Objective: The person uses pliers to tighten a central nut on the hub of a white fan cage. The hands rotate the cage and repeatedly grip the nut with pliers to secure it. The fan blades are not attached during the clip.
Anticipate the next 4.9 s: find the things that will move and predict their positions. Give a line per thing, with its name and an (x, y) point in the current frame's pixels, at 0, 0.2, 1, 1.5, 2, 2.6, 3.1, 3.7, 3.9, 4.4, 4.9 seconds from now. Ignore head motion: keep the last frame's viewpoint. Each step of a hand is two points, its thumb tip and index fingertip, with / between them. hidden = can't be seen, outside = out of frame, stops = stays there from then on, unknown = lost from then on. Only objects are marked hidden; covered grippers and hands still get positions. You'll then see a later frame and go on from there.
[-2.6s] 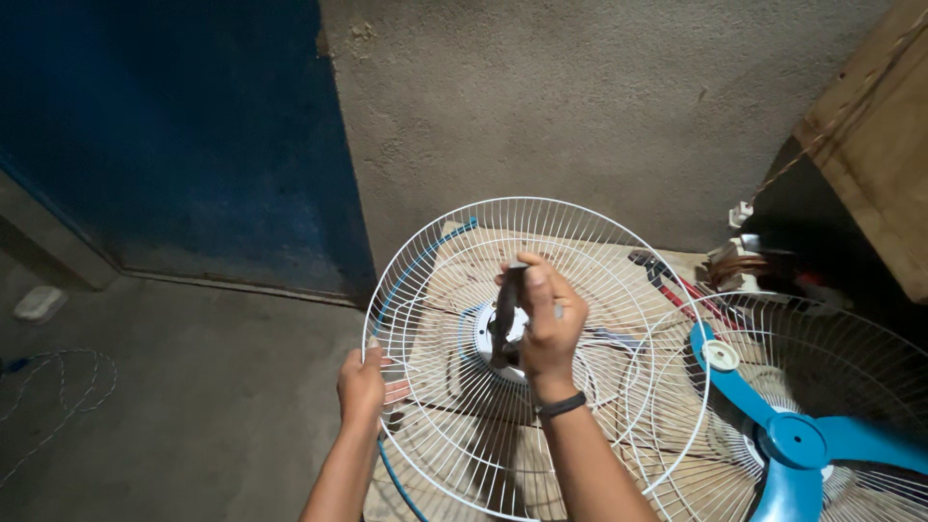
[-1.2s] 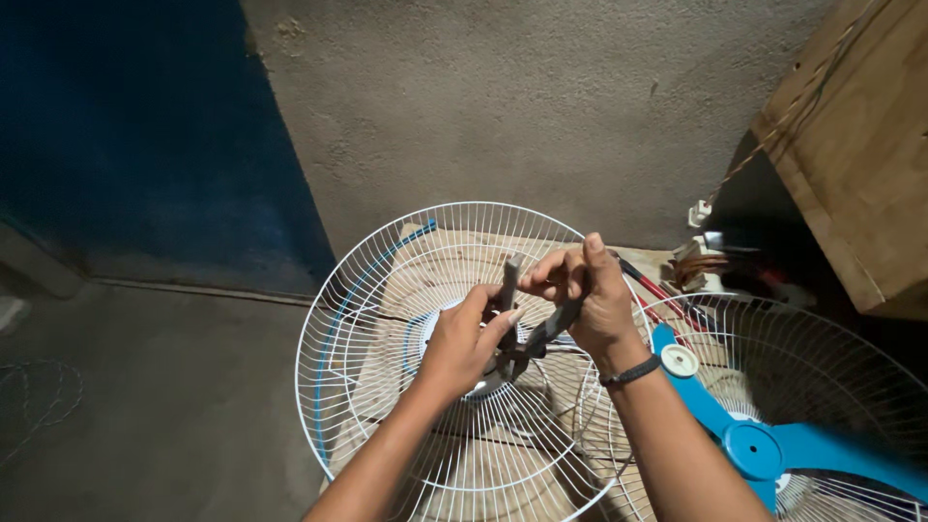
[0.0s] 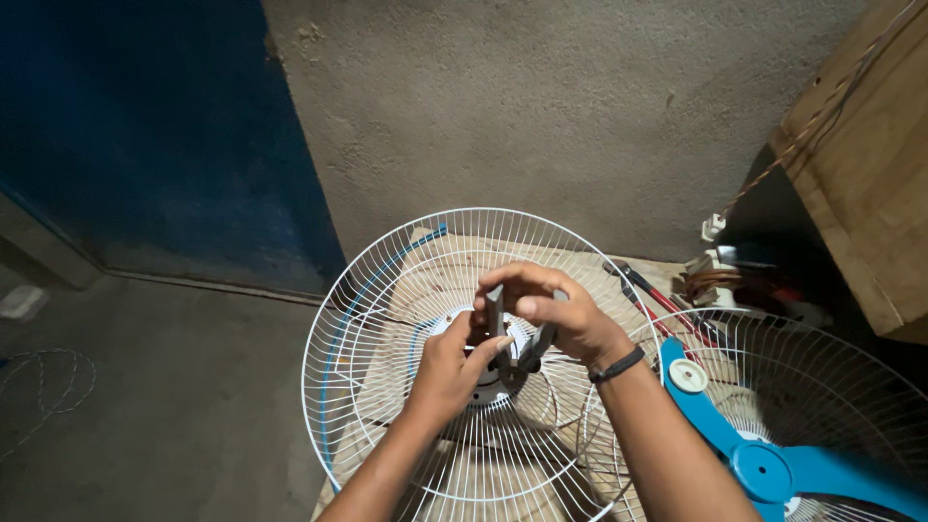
gray-handled pliers: (518, 342) (513, 350) (513, 321) (499, 330) (514, 341) (520, 347) (507, 327) (512, 335) (515, 331) (501, 320) (517, 351)
left hand: (506, 341)/(491, 329) (514, 366)/(497, 353) (520, 374)/(511, 342) (527, 349)/(511, 313) (556, 371)/(521, 324) (543, 391)/(532, 341) (555, 358)/(517, 319) (527, 387)/(530, 314) (523, 374)/(527, 327) (560, 354)/(519, 319) (536, 392)/(531, 335)
right hand: (523, 308)/(486, 281) (510, 323)/(502, 295) (497, 362)/(510, 242) (485, 330)/(533, 299) (523, 384)/(481, 295) (513, 400)/(490, 304) (479, 333)/(537, 313) (527, 385)/(489, 279) (509, 369)/(522, 296) (481, 327)/(544, 299) (543, 400)/(480, 300)

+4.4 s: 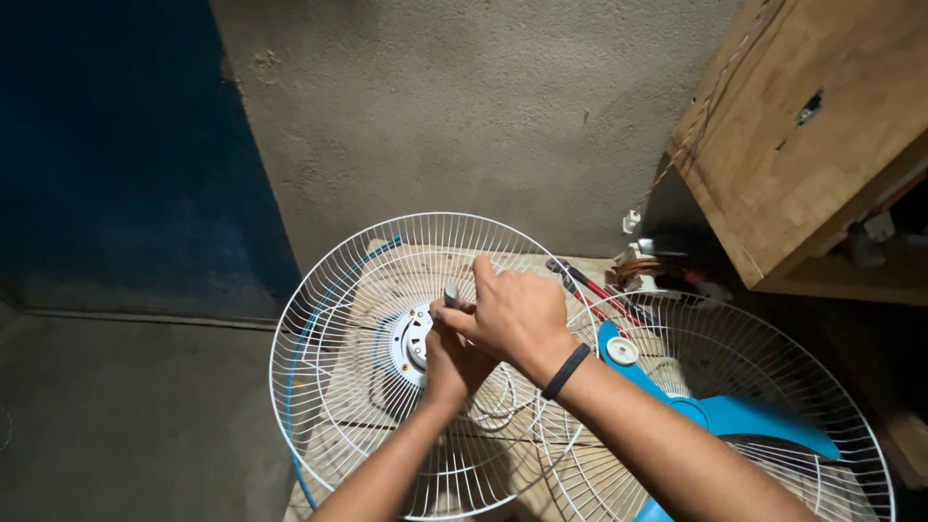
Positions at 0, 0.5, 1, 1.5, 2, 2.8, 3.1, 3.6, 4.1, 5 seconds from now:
gray-handled pliers: (455, 307) (471, 333) (473, 327) (472, 315) (477, 326) (471, 313) (476, 323) (470, 321) (466, 327) (458, 331)
left hand: (509, 335)/(472, 308) (491, 371)/(483, 323) (489, 358)/(481, 333) (488, 321)/(486, 314) (483, 310)/(482, 312) (475, 296)/(472, 302) (435, 288)/(453, 311) (462, 301)/(465, 316) (459, 320)/(461, 329) (489, 341)/(459, 325)
right hand: (438, 312)/(491, 284) (495, 367)/(436, 286) (454, 357)/(487, 317) (478, 299)/(478, 290) (475, 257)/(482, 274) (487, 242)/(489, 282) (528, 230)/(526, 264) (495, 247)/(495, 282) (484, 260)/(489, 297) (456, 293)/(427, 296)

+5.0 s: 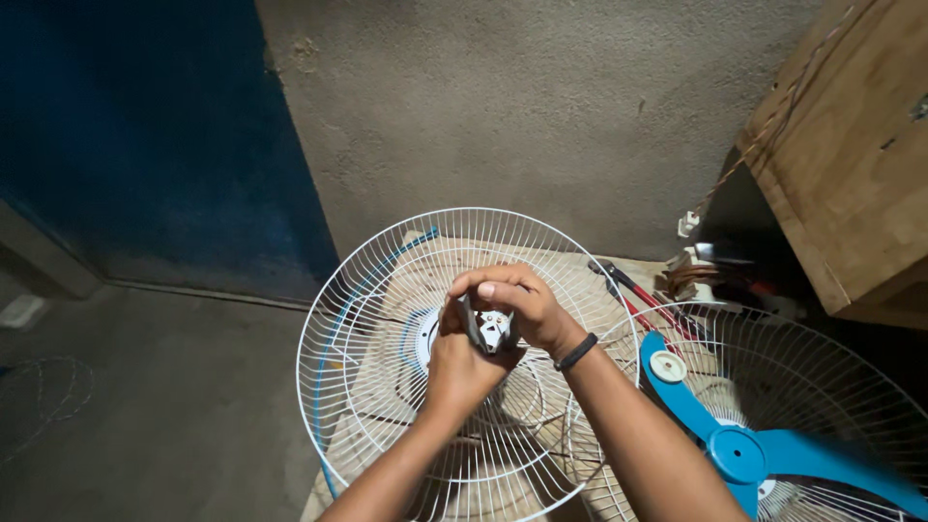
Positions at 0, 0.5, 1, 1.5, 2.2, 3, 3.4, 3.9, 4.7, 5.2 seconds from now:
gray-handled pliers: (487, 331) (485, 331) (481, 334) (479, 334) (475, 339) (477, 344) (515, 322) (513, 322) (498, 314) (503, 318)
white wire fan cage with motor hub: (464, 345) (464, 345) (464, 346) (458, 345) (450, 347) (441, 352) (449, 347) (457, 343) (468, 333) (469, 338)
left hand: (520, 343)/(490, 324) (519, 361)/(492, 357) (482, 395)/(479, 329) (476, 403)/(476, 320) (480, 399)/(479, 312) (479, 390)/(480, 319) (518, 338)/(518, 322) (527, 362)/(510, 328) (507, 365)/(503, 330) (502, 376)/(494, 326)
right hand: (485, 292)/(455, 292) (481, 284)/(457, 284) (478, 287)/(460, 279) (488, 290)/(473, 280) (500, 290)/(493, 277) (516, 282)/(511, 283) (520, 279)/(521, 278) (521, 362)/(508, 276) (475, 338)/(497, 282) (470, 318)/(514, 283)

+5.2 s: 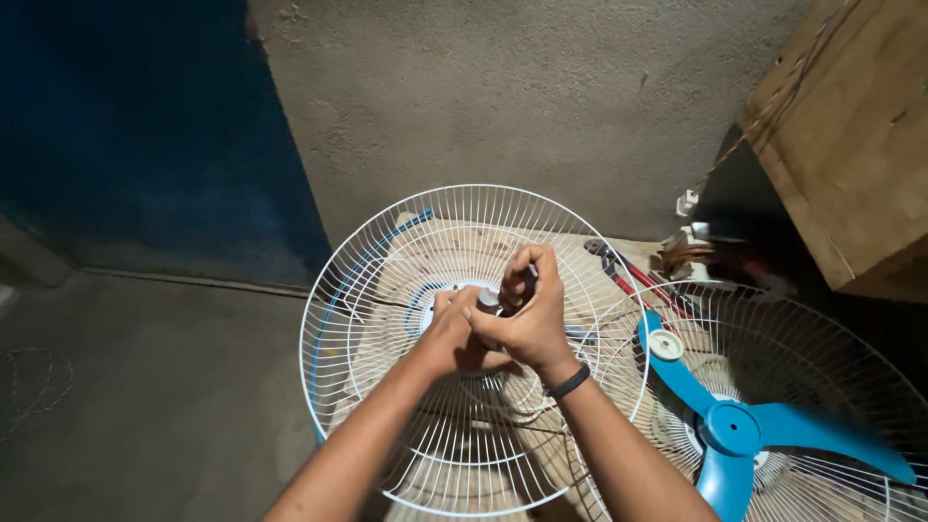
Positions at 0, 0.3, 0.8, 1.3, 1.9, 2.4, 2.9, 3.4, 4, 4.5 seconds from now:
gray-handled pliers: (503, 306) (496, 323) (493, 320) (493, 335) (478, 322) (479, 314) (487, 327) (497, 328) (504, 317) (496, 314)
left hand: (502, 365)/(492, 314) (474, 374)/(486, 323) (467, 362)/(484, 297) (467, 357)/(480, 302) (479, 379)/(496, 292) (486, 362)/(492, 322) (482, 358)/(493, 318) (498, 344)/(514, 299) (503, 346)/(508, 260) (511, 343)/(498, 263)
right hand: (472, 308)/(517, 270) (471, 305)/(517, 268) (473, 298)/(523, 267) (466, 302)/(525, 305) (460, 319)/(506, 273) (439, 317)/(489, 270) (469, 313)/(502, 304) (513, 274)/(508, 295) (534, 250)/(525, 286) (491, 272)/(495, 273)

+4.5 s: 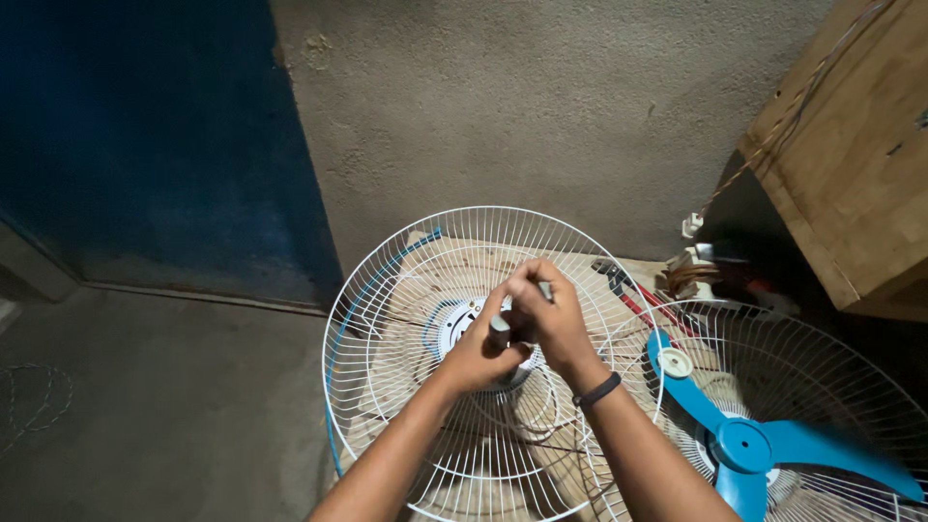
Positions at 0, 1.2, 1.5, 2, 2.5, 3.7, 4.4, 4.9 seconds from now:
gray-handled pliers: (516, 325) (503, 328) (541, 322) (615, 293) (616, 310) (563, 320) (557, 318) (547, 315)
white wire fan cage with motor hub: (487, 344) (504, 345) (500, 340) (502, 343) (489, 352) (505, 336) stops
left hand: (529, 353)/(515, 276) (522, 347)/(518, 327) (556, 325)/(552, 297) (405, 336)/(348, 288) (375, 272)/(369, 252) (530, 334)/(536, 306) (528, 348)/(520, 325) (513, 353)/(515, 332)
right hand: (514, 284)/(516, 286) (492, 305)/(497, 273) (550, 279)/(527, 269) (715, 232)/(677, 230) (698, 241)/(665, 241) (607, 266)/(571, 264) (588, 284)/(547, 276) (566, 305)/(536, 279)

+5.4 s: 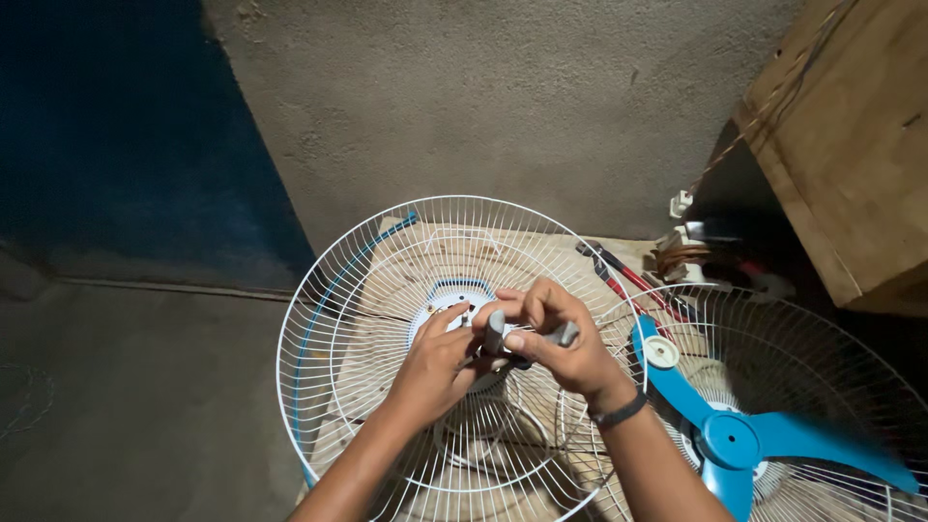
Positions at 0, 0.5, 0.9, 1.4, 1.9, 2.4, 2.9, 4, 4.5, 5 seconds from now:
gray-handled pliers: (516, 342) (518, 362) (520, 335) (526, 317) (532, 313) (524, 310) (520, 311) (506, 308) (504, 321) (493, 315)
left hand: (483, 369)/(490, 353) (501, 386)/(494, 312) (526, 369)/(541, 313) (536, 350)/(522, 285) (539, 329)/(529, 311) (552, 297)/(527, 329) (547, 296)/(524, 328) (553, 317)/(503, 257) (543, 348)/(532, 318) (534, 338)/(530, 314)
right hand: (508, 341)/(536, 321) (499, 346)/(529, 354) (479, 363)/(536, 295) (531, 259)/(528, 243) (563, 202)/(580, 228) (534, 221)/(546, 230) (528, 232)/(535, 238) (511, 255)/(503, 247) (513, 356)/(483, 317) (486, 340)/(487, 308)

